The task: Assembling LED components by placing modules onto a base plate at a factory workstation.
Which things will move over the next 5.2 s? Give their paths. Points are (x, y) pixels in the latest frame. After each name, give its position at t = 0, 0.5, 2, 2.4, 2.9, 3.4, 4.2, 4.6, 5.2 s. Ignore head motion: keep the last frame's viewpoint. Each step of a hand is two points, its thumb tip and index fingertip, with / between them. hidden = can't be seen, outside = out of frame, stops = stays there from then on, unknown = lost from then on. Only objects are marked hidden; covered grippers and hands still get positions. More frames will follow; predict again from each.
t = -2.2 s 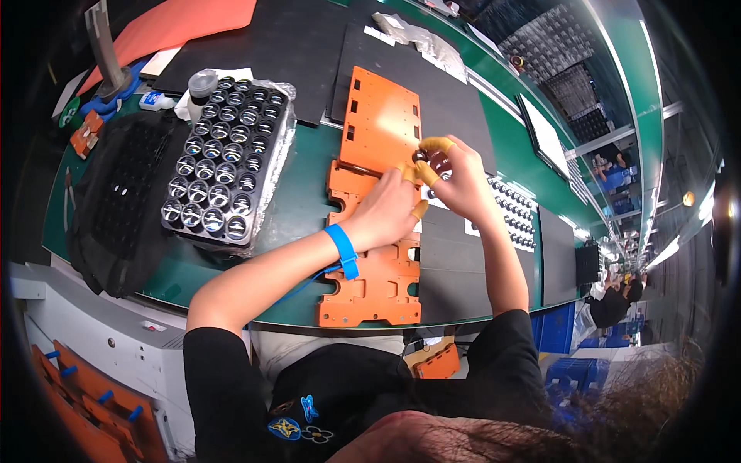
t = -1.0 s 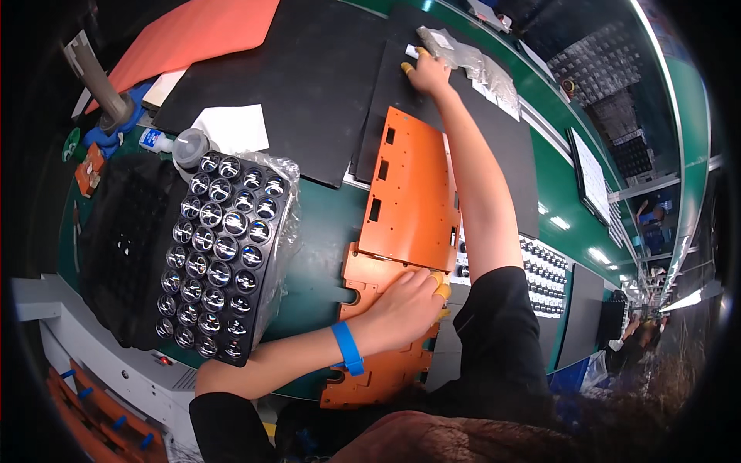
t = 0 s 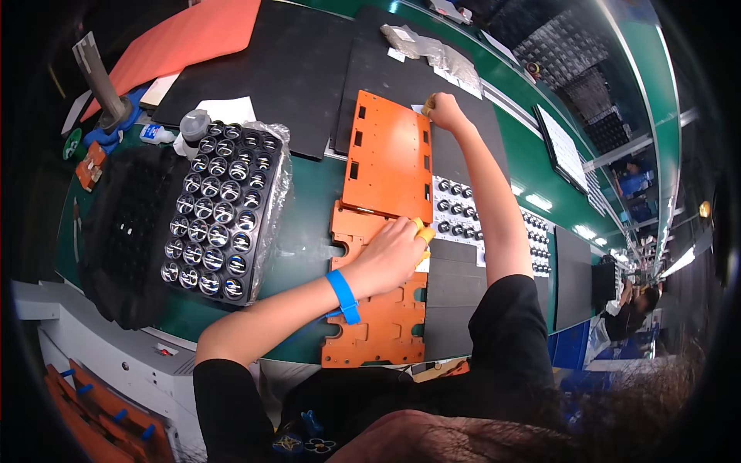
small white square LED board: (419, 110) (470, 156) (433, 223) (434, 227) (436, 229) (435, 240) (443, 257) (439, 260) (421, 293)
left hand: (415, 257)/(423, 237) (426, 252)/(429, 233) (410, 231)/(419, 218) (408, 235)/(418, 205) (414, 242)/(423, 219) (417, 255)/(426, 232) (401, 269)/(425, 264) (407, 272)/(428, 268) (401, 235)/(418, 227)
right hand: (429, 112)/(425, 108) (477, 152)/(477, 143) (436, 243)/(442, 225) (430, 243)/(437, 224) (437, 238)/(438, 224) (430, 246)/(434, 233) (426, 266)/(415, 266) (426, 266)/(421, 262) (419, 291)/(426, 294)

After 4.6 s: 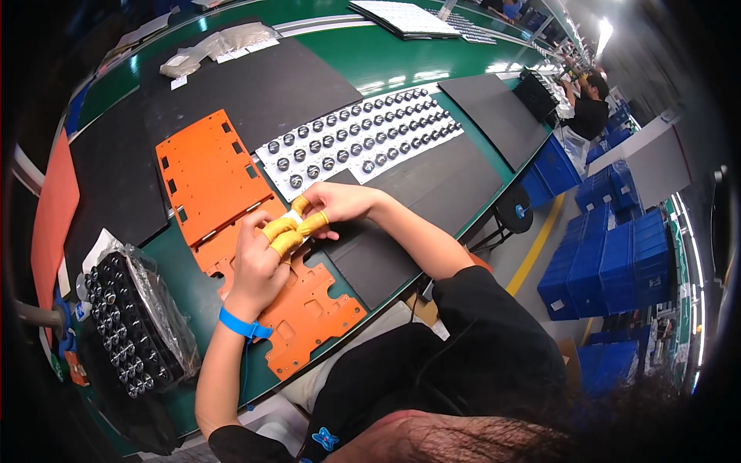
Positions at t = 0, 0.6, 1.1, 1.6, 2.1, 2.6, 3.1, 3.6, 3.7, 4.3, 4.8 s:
small white square LED board: (294, 220) (314, 255) (311, 258) (303, 268) (301, 268) (303, 264) (312, 258) (304, 263) stops
small white square LED board: (178, 82) (178, 82) hidden hidden hidden hidden hidden hidden hidden (185, 76) (209, 82)
left hand: (290, 248)/(297, 232) (261, 222)/(268, 203) (266, 218)/(273, 203) (267, 220)/(272, 206) (269, 219)/(275, 206) (270, 218)/(275, 206) (268, 221)/(273, 207) (270, 223)/(277, 211) (271, 224)/(278, 211) (287, 240)/(287, 216) (289, 236)/(287, 215)
right hand: (303, 229)/(301, 227) (323, 251)/(333, 247) (321, 256)/(328, 252) (305, 261)/(300, 257) (308, 265)/(297, 257) (321, 261)/(308, 254) (315, 255)/(330, 244) (279, 147)/(287, 143) (245, 118)/(251, 112) (187, 88)/(188, 70) (209, 87)/(206, 78)

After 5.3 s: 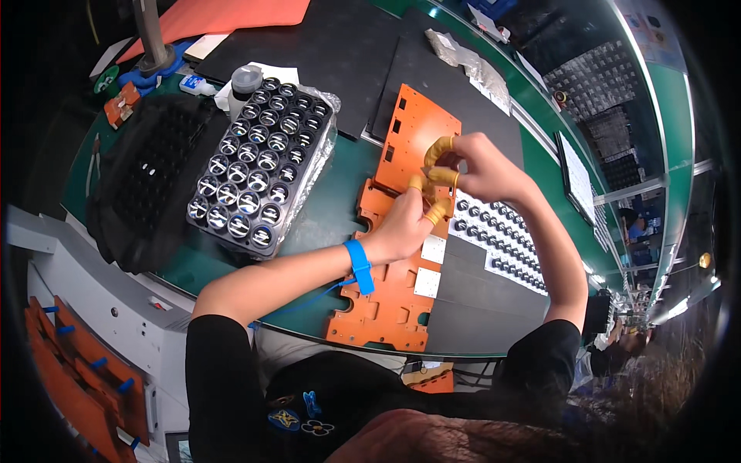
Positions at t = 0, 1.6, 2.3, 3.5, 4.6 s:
small white square LED board: (430, 191) hidden (447, 214) (443, 226) (442, 279)
round black lens module: hidden (439, 166) (445, 230) (447, 233) hidden
left hand: (446, 204)/(435, 195) (440, 218)/(438, 213) (433, 220)/(441, 206) (438, 238)/(449, 222) (427, 275)/(454, 269)
right hand: (438, 175)/(438, 165) (443, 176)/(439, 151) (440, 243)/(453, 226) (439, 245)/(453, 232) (456, 272)/(446, 268)

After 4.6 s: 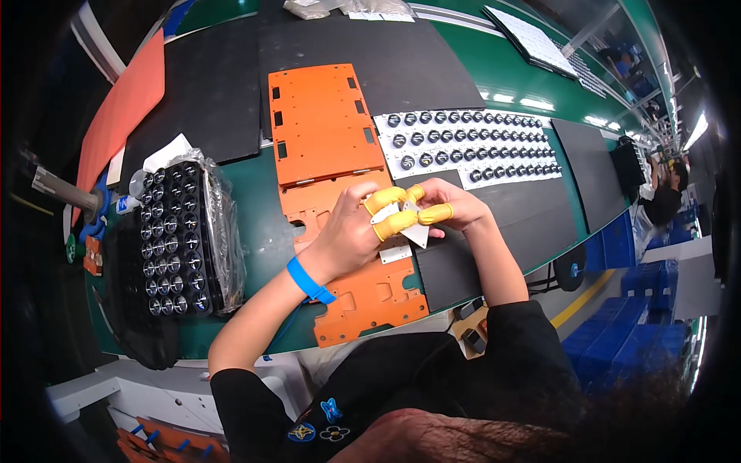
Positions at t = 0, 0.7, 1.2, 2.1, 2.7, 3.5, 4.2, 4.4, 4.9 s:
small white square LED board: (413, 228) (406, 277) (401, 278) stops
small white square LED board: hidden hidden hidden hidden hidden (374, 27) (359, 51) (383, 69) (402, 78)
left hand: (394, 233)/(410, 216) (358, 187)/(365, 163) (362, 186)/(366, 163) (363, 186)/(369, 162) (362, 191)/(367, 167) (374, 206)/(376, 179) (373, 206)/(374, 180) (373, 202)/(374, 177) (378, 190)/(379, 165)
right hand: (418, 216)/(408, 216) (414, 276)/(421, 278) (409, 280)/(420, 282) (382, 285)/(428, 283) (403, 271)/(444, 269) (365, 42)/(369, 27) (365, 56)/(362, 48) (389, 78)/(385, 69) (404, 84)/(404, 71)

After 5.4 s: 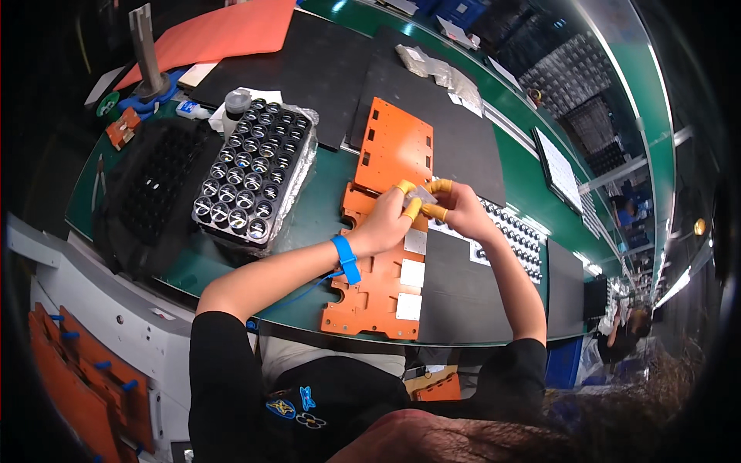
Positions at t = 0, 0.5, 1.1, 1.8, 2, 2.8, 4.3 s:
small white square LED board: (420, 199) (421, 201) (421, 204) (423, 205) (424, 214) (422, 227) (392, 251)
round black lens module: hidden hidden (268, 153) (435, 213) (428, 222) (426, 228) hidden
left hand: (418, 200)/(414, 190) (407, 214)/(413, 202) (413, 225)/(412, 215) (414, 213)/(422, 199) (410, 223)/(422, 207) (404, 238)/(423, 216) (381, 261)/(378, 266)
right hand: (426, 205)/(424, 192) (331, 162)/(322, 144) (275, 165)/(271, 149) (433, 223)/(440, 205) (426, 233)/(434, 217) (425, 238)/(429, 226) (389, 266)/(404, 254)

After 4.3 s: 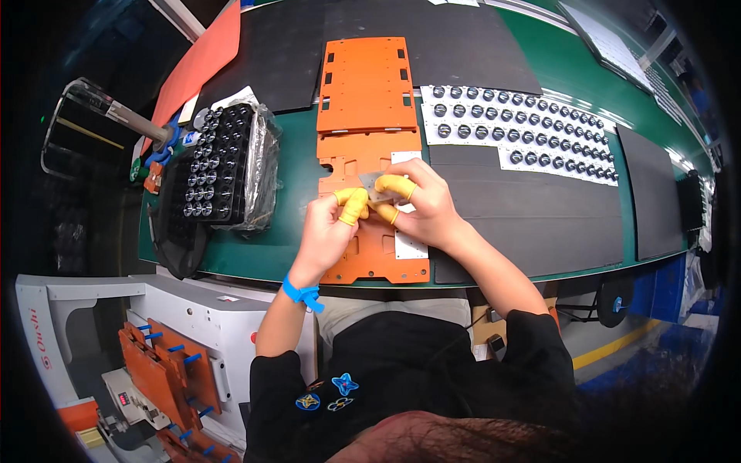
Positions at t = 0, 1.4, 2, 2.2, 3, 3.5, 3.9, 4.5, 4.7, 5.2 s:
small white square LED board: (375, 185) (333, 169) stops
left hand: (362, 200)/(367, 205) (249, 363)/(267, 366) (167, 374)/(150, 424) (168, 370)/(149, 414) unknown
right hand: (378, 202)/(384, 186) (381, 179)/(381, 164) (386, 178)/(386, 165) stops

